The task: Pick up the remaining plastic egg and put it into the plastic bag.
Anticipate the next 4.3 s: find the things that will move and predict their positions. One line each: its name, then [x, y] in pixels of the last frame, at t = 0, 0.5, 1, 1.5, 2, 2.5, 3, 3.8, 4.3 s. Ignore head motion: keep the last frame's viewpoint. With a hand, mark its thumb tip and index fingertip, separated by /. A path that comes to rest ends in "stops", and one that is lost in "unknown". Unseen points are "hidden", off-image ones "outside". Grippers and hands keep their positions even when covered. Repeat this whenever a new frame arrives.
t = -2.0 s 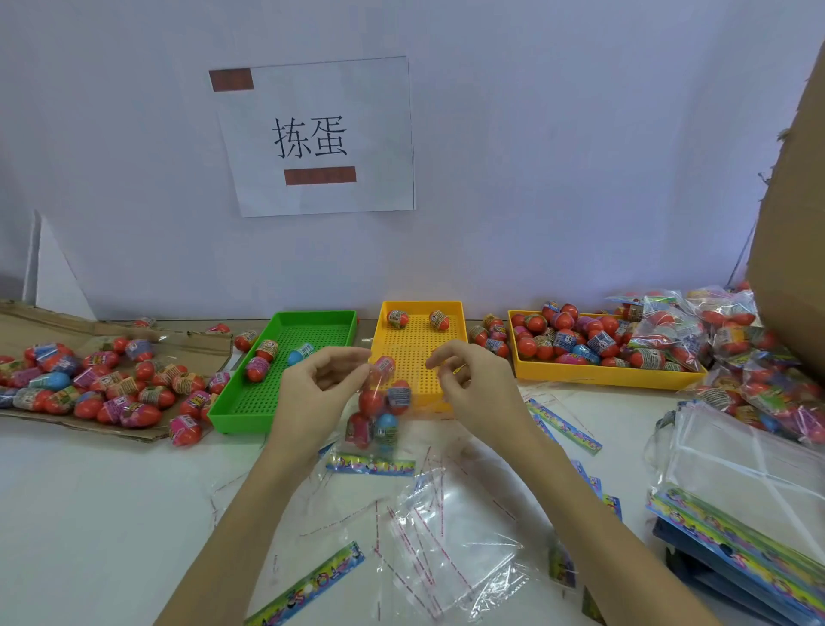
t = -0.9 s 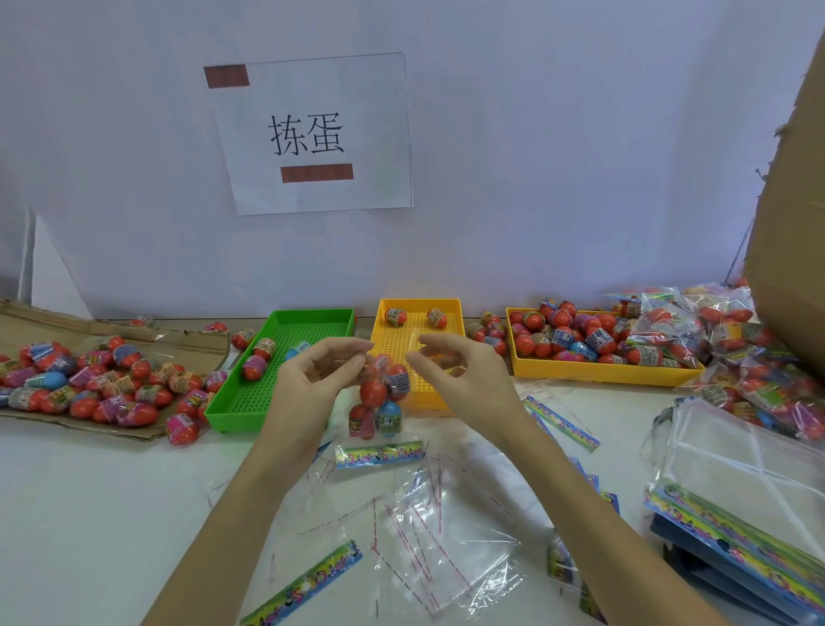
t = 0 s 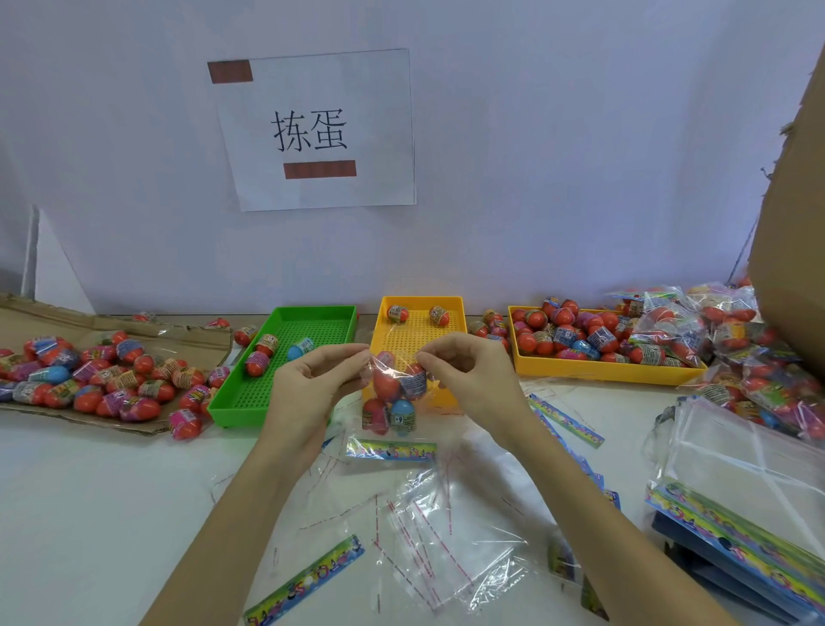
clear plastic bag filled with toy eggs: [392, 399] [400, 401] [404, 401] [403, 406] [396, 396] [412, 395] [393, 381] [397, 362] [414, 360]
left hand: [365, 358]/[367, 350] [361, 369]/[367, 356] [358, 377]/[372, 364] [366, 370]/[374, 366] [372, 379]/[372, 362] [378, 360]/[376, 344] [364, 356]/[369, 347] [360, 351]/[364, 347] [371, 356]/[379, 349]
right hand: [421, 356]/[420, 355] [441, 357]/[431, 348] [447, 364]/[435, 360] [455, 363]/[432, 363] [434, 363]/[429, 350] [441, 354]/[427, 339] [421, 363]/[419, 359] [439, 335]/[423, 336] [457, 335]/[437, 339]

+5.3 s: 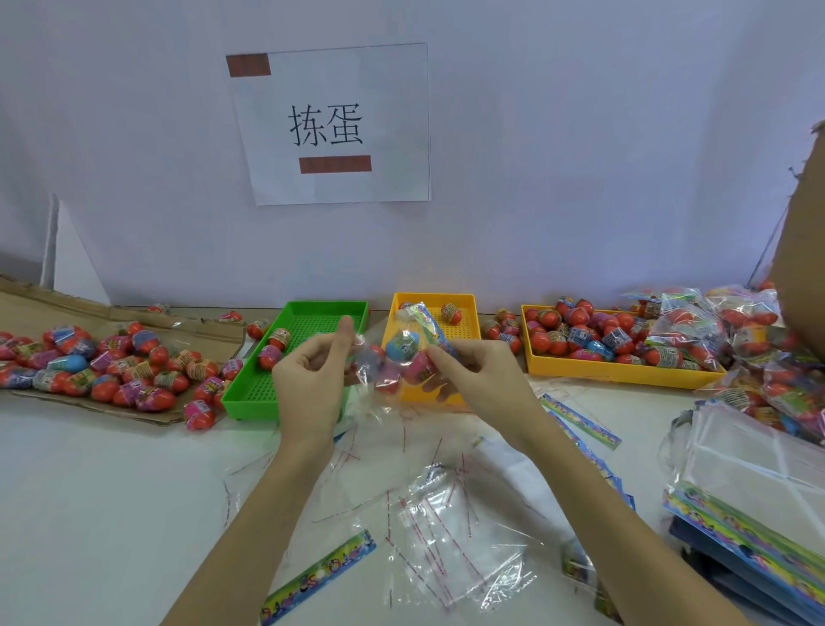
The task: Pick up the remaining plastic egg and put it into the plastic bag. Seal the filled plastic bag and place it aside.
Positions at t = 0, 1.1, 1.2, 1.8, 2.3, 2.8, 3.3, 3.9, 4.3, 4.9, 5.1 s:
clear plastic bag filled with toy eggs: [397, 358] [410, 340] [427, 359] [420, 337] [464, 328] [659, 304] stops
clear plastic bag with colorful header: hidden hidden hidden hidden hidden [499, 471] [491, 458] [428, 379] [432, 367] [421, 383] [418, 374]
left hand: [348, 321]/[360, 339] [419, 360]/[406, 326] [432, 381]/[422, 335] [394, 353]/[396, 354] [400, 352]/[389, 331] [488, 482]/[493, 435] [459, 416]/[470, 419] [354, 322]/[400, 357] [405, 358]/[396, 351] [372, 348]/[384, 352] [381, 349]/[392, 362]
right hand: [432, 347]/[422, 356] [458, 312]/[434, 367] [436, 324]/[415, 367] [448, 335]/[428, 337] [493, 313]/[476, 347] [533, 331]/[515, 318] [519, 342]/[497, 328] [436, 359]/[429, 359] [450, 345]/[438, 349] [446, 354]/[443, 333] [433, 347]/[447, 321]

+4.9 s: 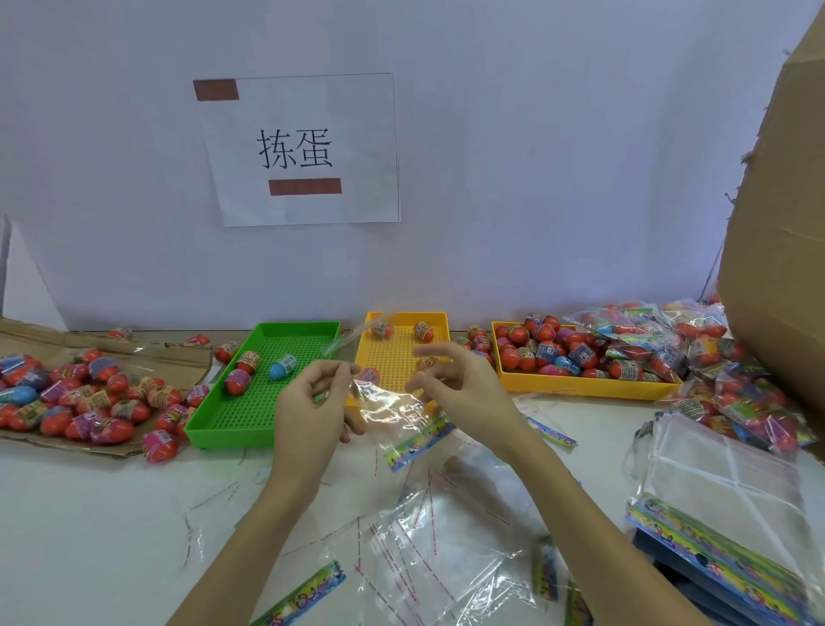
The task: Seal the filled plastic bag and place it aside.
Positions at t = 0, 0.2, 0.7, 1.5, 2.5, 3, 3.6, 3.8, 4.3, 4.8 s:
clear plastic bag with colorful header: [392, 404] [388, 396] [390, 422] [381, 423] [399, 402] [386, 407] [395, 401] [399, 407] [385, 392] [382, 439]
left hand: [342, 370]/[354, 374] [351, 371]/[362, 384] [370, 372]/[362, 394] [394, 378]/[380, 355] [378, 376]/[388, 389] [385, 386]/[385, 379] [429, 427]/[388, 338] [429, 427]/[414, 363] [388, 385]/[391, 370] [407, 397]/[391, 370]
right hand: [416, 374]/[413, 353] [403, 368]/[416, 342] [382, 377]/[379, 344] [417, 362]/[394, 364] [413, 344]/[421, 339] [390, 366]/[394, 315] [420, 342]/[412, 382] [435, 340]/[419, 377] [377, 379]/[380, 399] [399, 413]/[399, 413]

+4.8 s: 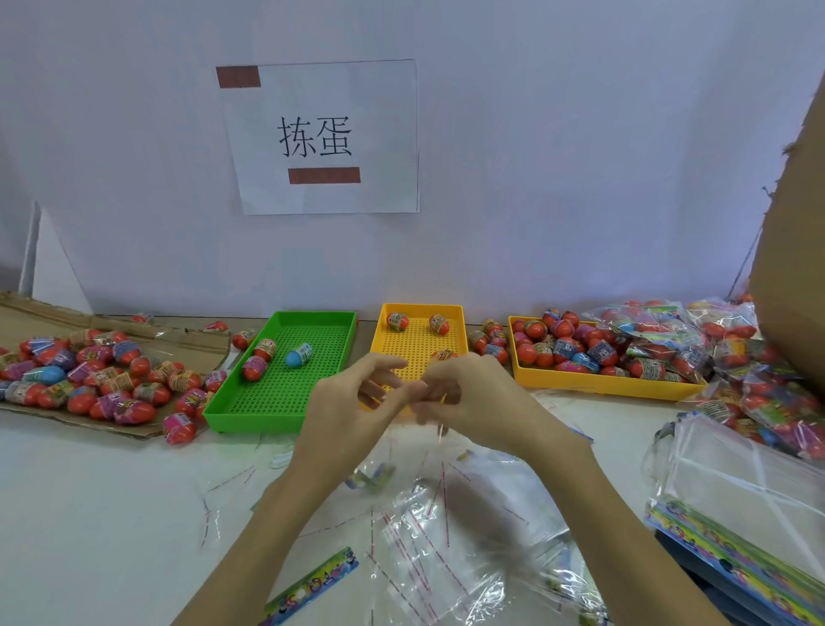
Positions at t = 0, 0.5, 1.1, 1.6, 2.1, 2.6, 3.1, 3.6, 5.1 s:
clear plastic bag with colorful header: [397, 430] [402, 403] [403, 385] [379, 401] [386, 403] [400, 407] [397, 392] [384, 424] [384, 421]
red plastic egg with tan wrapper: [442, 358] [442, 358] [442, 358] [433, 349] [424, 341] [430, 327] [440, 329] [422, 340] [397, 394]
left hand: [423, 389]/[407, 361] [428, 418]/[419, 371] [420, 412]/[403, 377] [406, 385]/[378, 391] [408, 376]/[391, 385] [400, 374]/[414, 383] [405, 377]/[397, 397] [384, 361]/[394, 370] [387, 355]/[412, 347]
right hand: [415, 404]/[415, 404] [397, 389]/[398, 392] [457, 325]/[433, 346] [438, 367]/[436, 363] [414, 355]/[420, 321] [421, 342]/[436, 310] [429, 345]/[432, 315] [417, 356]/[409, 326] [404, 363]/[399, 372]

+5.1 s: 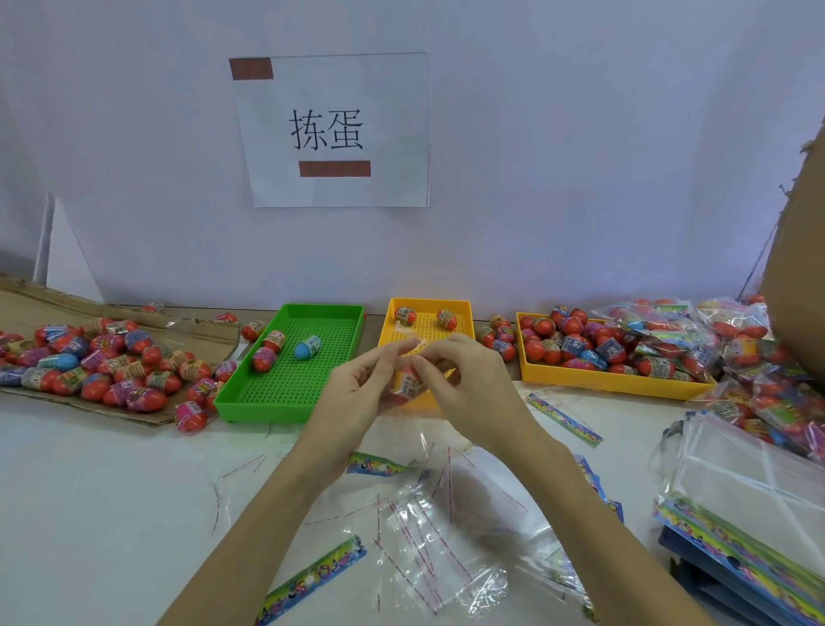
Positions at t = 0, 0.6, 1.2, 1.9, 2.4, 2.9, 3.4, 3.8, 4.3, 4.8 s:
clear plastic bag with colorful header: [393, 413] [398, 414] [408, 401] [340, 353] [357, 347] [412, 373] [429, 382] [425, 391] stops
red plastic egg with tan wrapper: [407, 386] [391, 401] [356, 381] [318, 359] [351, 372] [385, 384] [405, 394] stops
red plastic egg with pink wrapper: [389, 364] [389, 364] [389, 364] [389, 364] [390, 362] [475, 362] [474, 342] [460, 371] [500, 343] [473, 352]
left hand: [396, 347]/[421, 340] [392, 341]/[422, 337] [419, 363]/[433, 369] [346, 335]/[329, 326] [357, 340]/[350, 323] [412, 380]/[409, 345] [431, 401]/[435, 355] [433, 393]/[427, 344] [426, 383]/[422, 347] [431, 376]/[435, 364]
right hand: [413, 357]/[408, 365] [398, 380]/[395, 384] [414, 360]/[412, 360] [395, 373]/[391, 365] [378, 363]/[390, 348] [465, 372]/[472, 343] [477, 362]/[486, 330] [465, 375]/[448, 352] [504, 345]/[506, 324] [473, 365]/[478, 335]

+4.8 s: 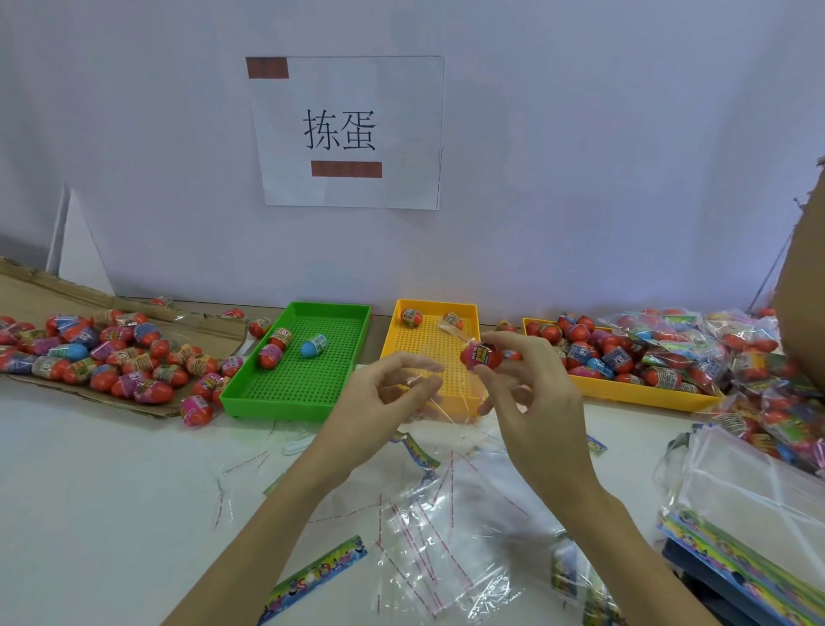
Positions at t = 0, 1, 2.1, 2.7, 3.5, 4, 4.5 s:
clear plastic bag with colorful header: [436, 394] [421, 424] [426, 444] [433, 436] [443, 413] [436, 426] [429, 431]
red plastic egg with tan wrapper: [404, 395] [405, 408] [417, 435] [419, 417] [431, 392] [431, 404] [409, 409]
red plastic egg with pink wrapper: [481, 356] [454, 382] [449, 418] [456, 421] [457, 411] [441, 443] [425, 444]
left hand: [437, 378]/[441, 367] [433, 372]/[435, 367] [447, 404]/[439, 393] [454, 436]/[456, 384] [441, 417]/[447, 395] [462, 432]/[456, 406] [454, 409]/[450, 414]
right hand: [479, 369]/[485, 340] [460, 392]/[460, 360] [457, 404]/[451, 394] [464, 401]/[459, 401] [477, 390]/[473, 388] [463, 401]/[467, 395] [474, 388]/[467, 384]

